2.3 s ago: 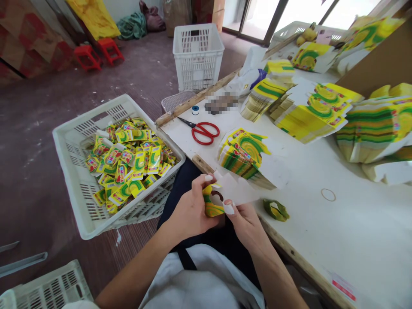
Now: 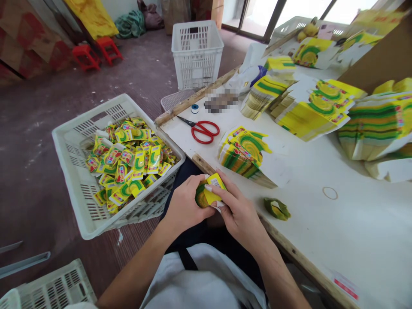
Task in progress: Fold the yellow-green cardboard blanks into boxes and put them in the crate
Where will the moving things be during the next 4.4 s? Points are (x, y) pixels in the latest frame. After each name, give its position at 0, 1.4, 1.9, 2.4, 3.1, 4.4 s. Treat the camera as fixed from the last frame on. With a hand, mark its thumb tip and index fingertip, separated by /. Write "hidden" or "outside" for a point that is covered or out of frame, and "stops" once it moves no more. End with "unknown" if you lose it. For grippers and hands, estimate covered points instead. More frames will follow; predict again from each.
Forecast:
left hand: (212, 204)/(210, 181) (218, 206)/(214, 180) (217, 210)/(211, 179) (220, 210)/(214, 179) (204, 183)/(193, 172) (143, 164)/(122, 152)
right hand: (218, 201)/(202, 186) (220, 198)/(213, 192) (222, 201)/(213, 195) (222, 202)/(215, 193) (225, 203)/(220, 194) (258, 159)/(264, 148)

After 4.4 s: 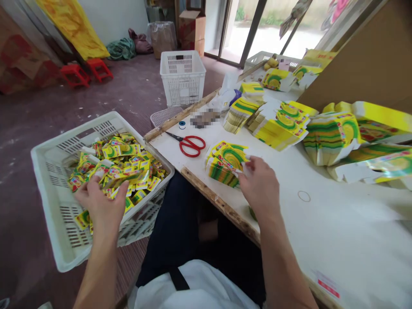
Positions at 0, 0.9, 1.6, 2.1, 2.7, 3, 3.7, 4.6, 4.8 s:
yellow-green cardboard box: (230, 156) (175, 191) (192, 204) (207, 212) (206, 214) (204, 207) (200, 202) (102, 182) (102, 182)
left hand: (133, 181)/(112, 170) (155, 175)/(175, 179) (199, 226)/(189, 177) (212, 222)/(210, 194) (210, 222)/(202, 186) (199, 220)/(200, 199) (198, 215)/(197, 192) (187, 202)/(185, 190) (191, 203)/(190, 191)
right hand: (240, 170)/(245, 160) (185, 225)/(189, 205) (216, 205)/(201, 214) (208, 199)/(204, 182) (204, 215)/(195, 190) (211, 211)/(210, 183) (202, 212)/(208, 183) (247, 168)/(246, 157) (242, 173)/(242, 163)

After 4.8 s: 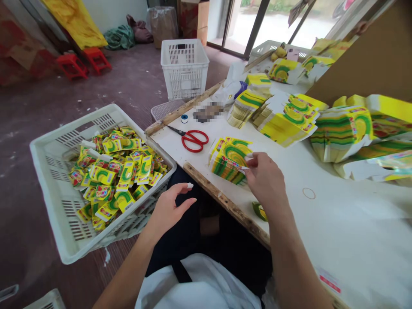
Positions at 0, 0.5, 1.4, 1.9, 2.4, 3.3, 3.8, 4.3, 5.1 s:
yellow-green cardboard box: (232, 153) (204, 176) (194, 199) (206, 206) (202, 205) (197, 196) (151, 170) hidden hidden
yellow-green cardboard box: hidden hidden hidden hidden hidden hidden (233, 153) (176, 195) (203, 193)
left hand: (193, 198)/(192, 186) (206, 208)/(206, 184) (162, 200)/(164, 163) (213, 218)/(205, 185) (204, 211)/(204, 184) (199, 210)/(197, 187) (168, 186)/(150, 171) (173, 198)/(189, 180) (192, 196)/(189, 179)
right hand: (246, 168)/(246, 158) (219, 192)/(226, 176) (219, 196)/(206, 198) (213, 196)/(207, 178) (207, 206)/(193, 189) (205, 204)/(198, 194) (247, 167)/(244, 157) (195, 210)/(200, 190) (209, 199)/(198, 190)

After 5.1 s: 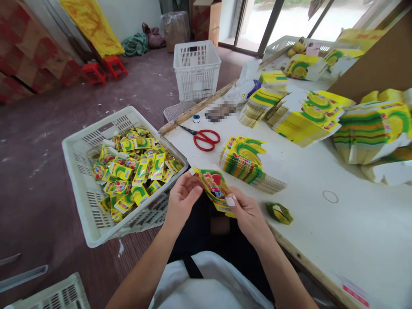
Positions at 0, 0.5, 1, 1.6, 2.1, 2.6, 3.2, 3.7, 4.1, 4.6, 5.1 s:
yellow-green cardboard box: (214, 188) (202, 189) (199, 205) (217, 210) (219, 194) (213, 200) (215, 200) (215, 197) hidden hidden hidden
yellow-green cardboard box: hidden hidden hidden hidden hidden hidden hidden hidden (242, 150) (225, 160) (204, 191)
left hand: (205, 190)/(201, 174) (205, 187)/(199, 184) (205, 209)/(194, 168) (220, 220)/(220, 195) (211, 208)/(209, 186) (213, 214)/(212, 189) (218, 217)/(211, 189) (217, 214)/(209, 189) (173, 176)/(146, 159) (213, 201)/(205, 174) (212, 198)/(202, 185)
right hand: (221, 194)/(209, 186) (212, 199)/(204, 188) (227, 205)/(206, 206) (218, 197)/(211, 177) (229, 196)/(220, 178) (230, 205)/(226, 209) (232, 208)/(223, 202) (219, 207)/(225, 184) (259, 165)/(260, 155) (240, 178)/(248, 166) (210, 208)/(215, 197)

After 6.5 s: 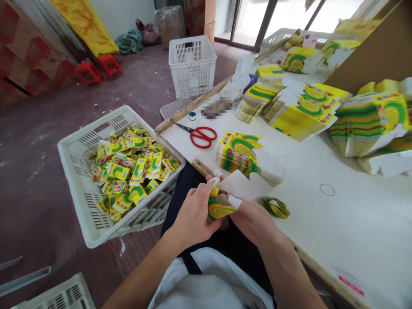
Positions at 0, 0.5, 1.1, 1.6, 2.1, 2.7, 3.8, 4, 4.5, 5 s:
yellow-green cardboard box: (220, 203) (214, 197) (211, 199) (213, 194) (213, 195) (214, 200) (216, 201) (217, 202) (219, 202) (217, 195)
left hand: (221, 214)/(218, 181) (219, 215)/(216, 186) (211, 214)/(209, 184) (212, 208)/(210, 185) (212, 210)/(216, 187) (211, 213)/(218, 191) (217, 217)/(220, 191) (218, 218)/(221, 194) (218, 218)/(218, 192) (217, 209)/(218, 185)
right hand: (226, 193)/(209, 178) (214, 202)/(208, 177) (220, 211)/(198, 203) (222, 199)/(209, 194) (227, 200)/(213, 196) (223, 209)/(208, 201) (229, 207)/(214, 206) (231, 209)/(214, 206) (235, 207)/(219, 205) (227, 204)/(217, 190)

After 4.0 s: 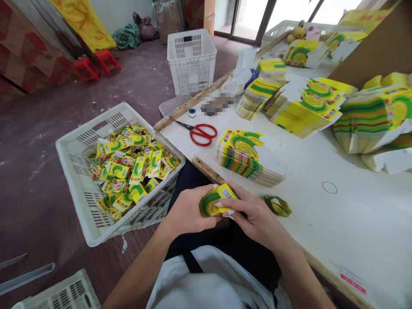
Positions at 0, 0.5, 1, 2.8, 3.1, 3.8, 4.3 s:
yellow-green cardboard box: hidden hidden hidden (179, 180) (201, 180) (213, 196) (217, 199)
left hand: (219, 217)/(222, 193) (219, 217)/(219, 191) (218, 208)/(218, 184) (170, 169)/(190, 171) (191, 180)/(203, 177) (223, 210)/(216, 189) (216, 210)/(220, 185)
right hand: (231, 207)/(215, 205) (236, 206)/(220, 203) (228, 202)/(218, 189) (199, 208)/(203, 191) (212, 197)/(212, 188) (226, 193)/(234, 168) (222, 187)/(209, 172)

